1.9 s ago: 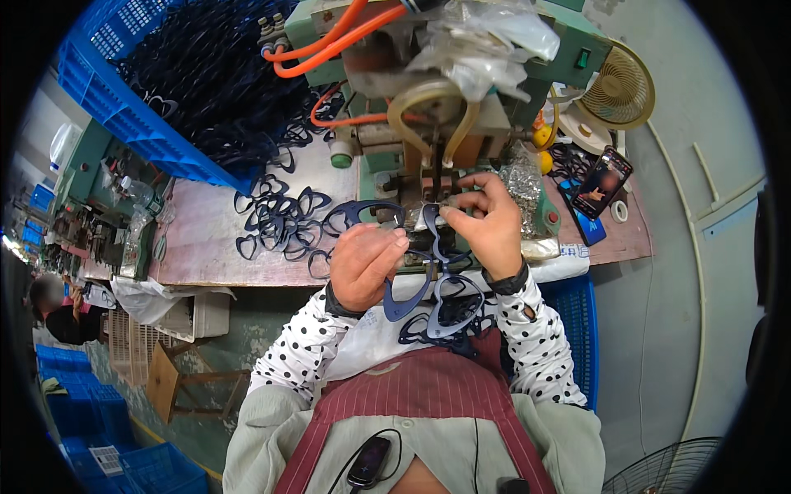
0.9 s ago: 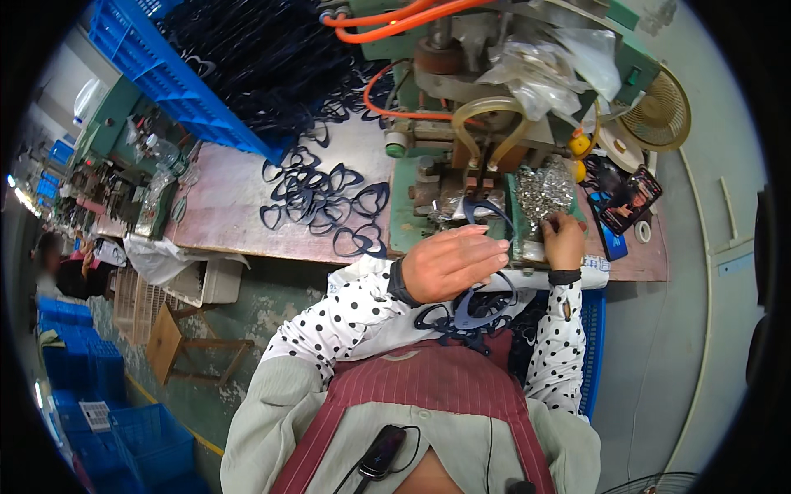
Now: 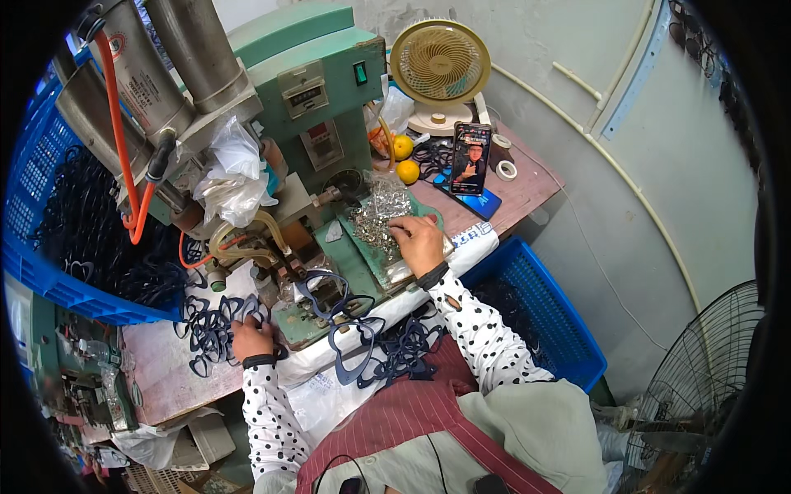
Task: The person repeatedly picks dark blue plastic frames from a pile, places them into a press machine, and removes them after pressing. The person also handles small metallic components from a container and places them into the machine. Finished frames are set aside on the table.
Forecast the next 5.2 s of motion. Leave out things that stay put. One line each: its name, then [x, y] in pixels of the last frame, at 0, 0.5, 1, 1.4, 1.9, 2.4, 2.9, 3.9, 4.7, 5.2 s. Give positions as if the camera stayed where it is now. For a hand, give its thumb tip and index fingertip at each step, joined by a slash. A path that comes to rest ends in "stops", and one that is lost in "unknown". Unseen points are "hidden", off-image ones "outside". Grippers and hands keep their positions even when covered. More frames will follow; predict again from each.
dark blue heart-shaped glasses frame: [252, 316] [227, 311] [294, 338] [340, 318] [340, 321] [340, 321] [340, 321] hidden hidden hidden
dark blue heart-shaped glasses frame: hidden hidden hidden hidden [234, 334] [243, 308] [278, 328] [205, 269] [374, 302] [387, 277]
left hand: [263, 325]/[255, 326] [232, 315]/[231, 316] [304, 332]/[301, 316] [346, 326]/[350, 305] [336, 337]/[330, 323] [250, 308]/[240, 307] [291, 323]/[286, 310] [202, 274]/[208, 257] [358, 325]/[360, 304] [324, 332]/[310, 316]
right hand: [393, 229]/[393, 223] [325, 274]/[323, 250] [306, 270]/[315, 237] [400, 225]/[405, 215] [404, 224]/[406, 221] [400, 228]/[400, 223] [351, 246]/[343, 239] [310, 270]/[318, 233] [413, 222]/[418, 208] [412, 213]/[413, 207]

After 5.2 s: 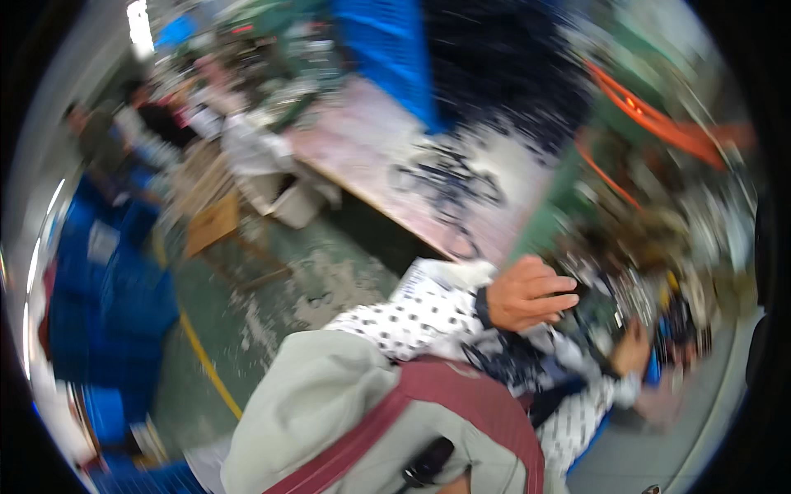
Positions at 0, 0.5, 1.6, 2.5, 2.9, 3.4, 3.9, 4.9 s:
dark blue heart-shaped glasses frame: hidden [480, 224] [521, 297] [564, 329] [595, 338] [601, 331] [601, 331] [579, 329]
dark blue heart-shaped glasses frame: hidden hidden hidden hidden hidden hidden [483, 196] [473, 166]
left hand: [554, 314]/[570, 299] [483, 231]/[481, 227] [556, 305]/[579, 299] [568, 333]/[597, 338] [577, 345]/[602, 350] [572, 311]/[585, 288] [487, 208]/[485, 195] [487, 157]/[489, 162]
right hand: [632, 321]/[634, 318] [642, 324]/[657, 317] [593, 270]/[615, 260] [641, 309]/[655, 304] [638, 339]/[651, 330] [644, 316]/[647, 316] [644, 311]/[653, 312] [612, 278]/[633, 264]

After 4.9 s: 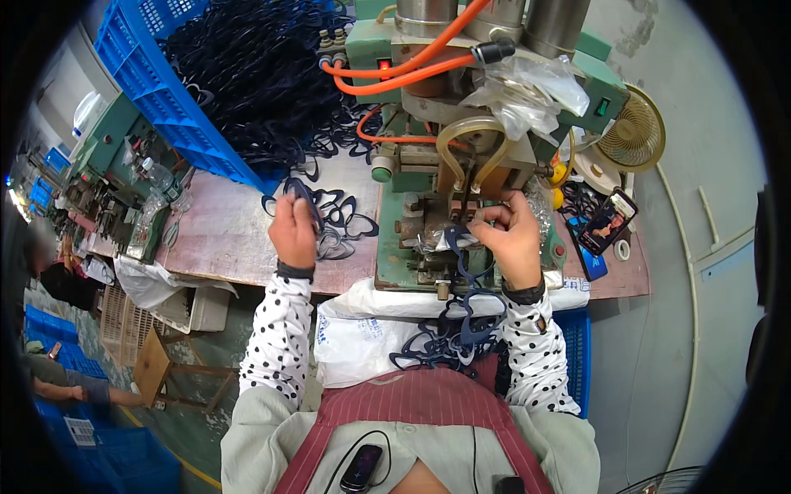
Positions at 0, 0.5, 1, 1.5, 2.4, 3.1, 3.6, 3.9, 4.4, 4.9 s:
dark blue heart-shaped glasses frame: [302, 207] [397, 186] [465, 287] [472, 286] [467, 287] [462, 289] hidden hidden hidden hidden
dark blue heart-shaped glasses frame: hidden hidden hidden hidden [304, 218] [334, 213] [468, 288] stops
left hand: [297, 198]/[305, 200] [396, 187]/[388, 188] [460, 299]/[482, 285] [466, 302]/[485, 288] [310, 219]/[307, 214] [346, 221]/[349, 210] [460, 307]/[479, 292] [459, 296]/[478, 284] [408, 274]/[411, 260] [329, 227]/[327, 220]
right hand: [471, 224]/[488, 196] [459, 226]/[485, 200] [538, 223]/[550, 212] [524, 236]/[529, 238] [530, 232]/[529, 227] [462, 232]/[481, 208] [513, 219]/[531, 198] [528, 240]/[536, 231] [516, 242]/[527, 236] [527, 241]/[530, 237]

